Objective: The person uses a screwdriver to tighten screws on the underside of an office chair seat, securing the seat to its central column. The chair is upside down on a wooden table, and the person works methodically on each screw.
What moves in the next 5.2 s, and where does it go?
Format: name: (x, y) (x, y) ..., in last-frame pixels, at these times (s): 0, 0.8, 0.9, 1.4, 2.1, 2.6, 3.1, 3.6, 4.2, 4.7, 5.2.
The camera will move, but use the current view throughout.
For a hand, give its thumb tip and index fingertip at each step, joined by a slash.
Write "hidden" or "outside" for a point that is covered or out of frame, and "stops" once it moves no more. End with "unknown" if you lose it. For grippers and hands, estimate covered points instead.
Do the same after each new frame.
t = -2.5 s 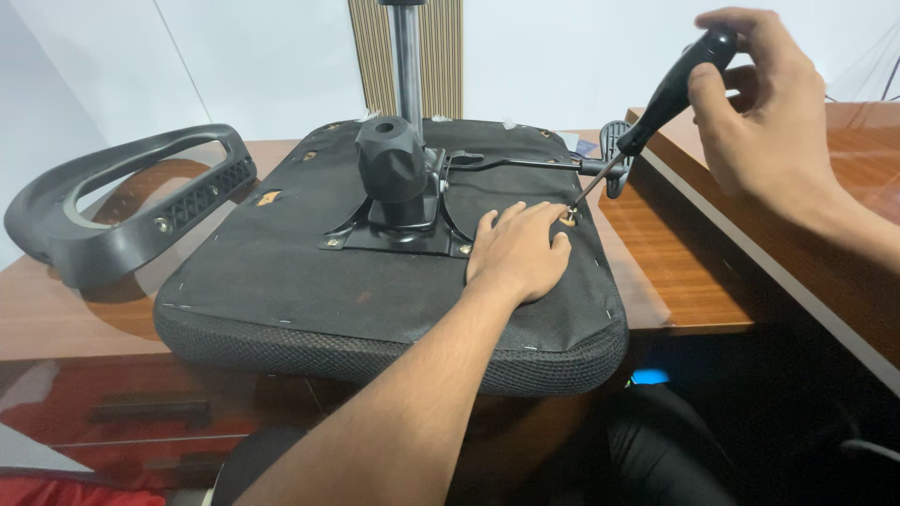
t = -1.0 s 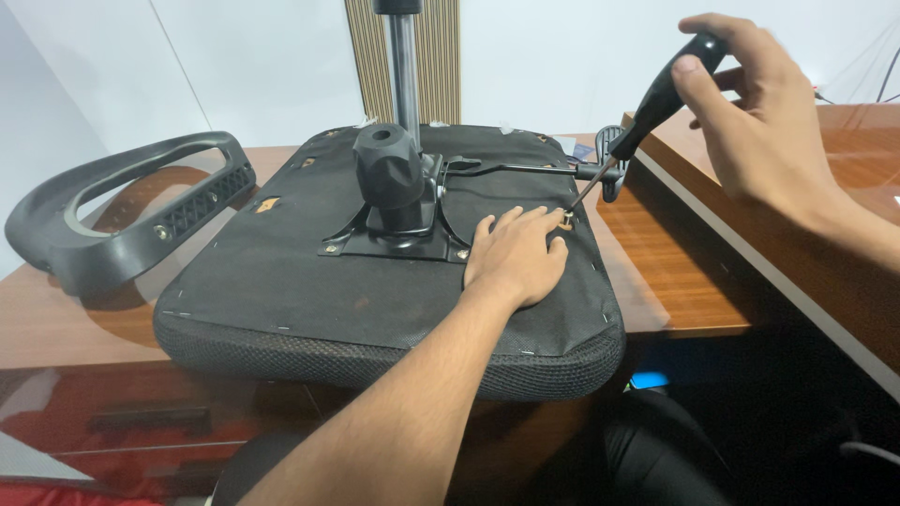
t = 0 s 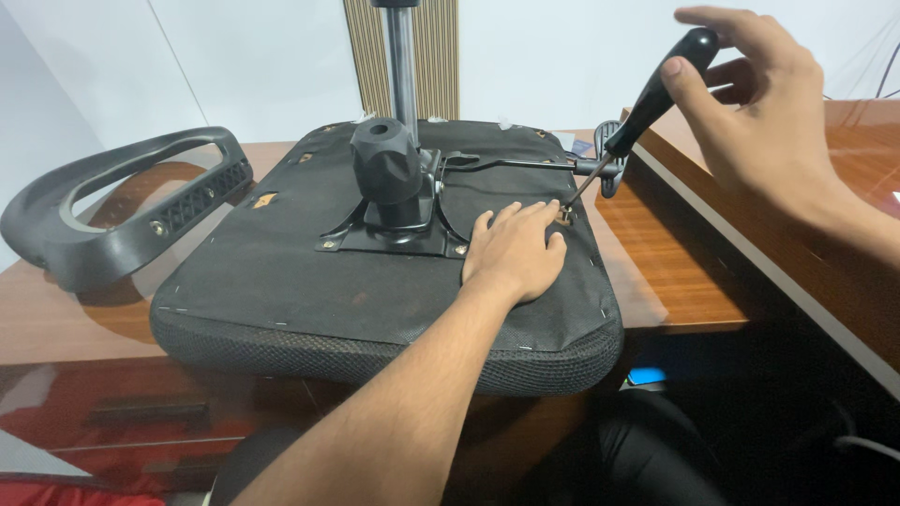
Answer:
right hand: (677, 77)/(691, 26) (683, 72)/(714, 22) (690, 63)/(706, 25) (675, 68)/(698, 22) (677, 60)/(687, 36) (686, 59)/(690, 31) (693, 56)/(697, 30) (693, 65)/(700, 16) (693, 65)/(702, 36) (683, 67)/(688, 49) (672, 68)/(685, 29)

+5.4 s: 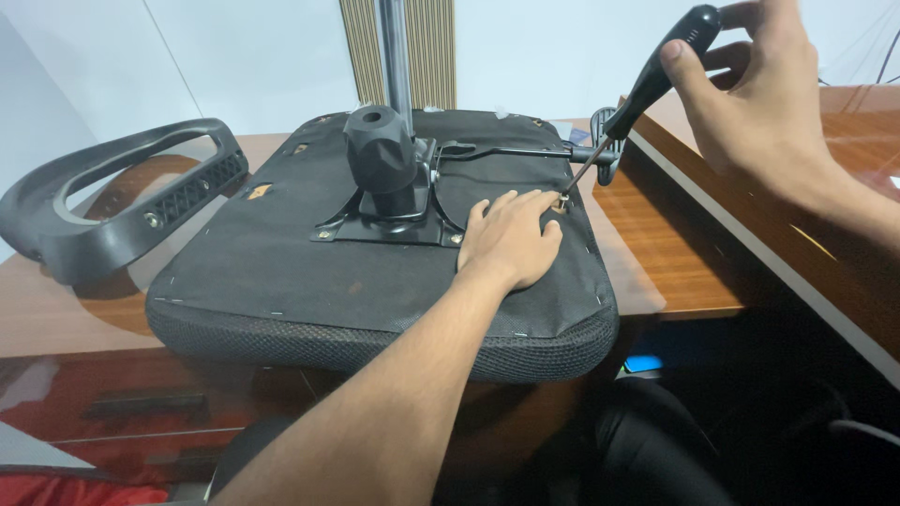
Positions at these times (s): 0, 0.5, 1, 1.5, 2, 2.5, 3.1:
black-handled screwdriver: (638, 100) (639, 99) (637, 99) (635, 101) (624, 114) (662, 106) (697, 212)
right hand: (677, 56)/(704, 20) (669, 56)/(685, 20) (673, 54)/(685, 36) (674, 58)/(695, 36) (663, 75)/(671, 26) (737, 31)/(739, 11) (651, 138)/(644, 180)

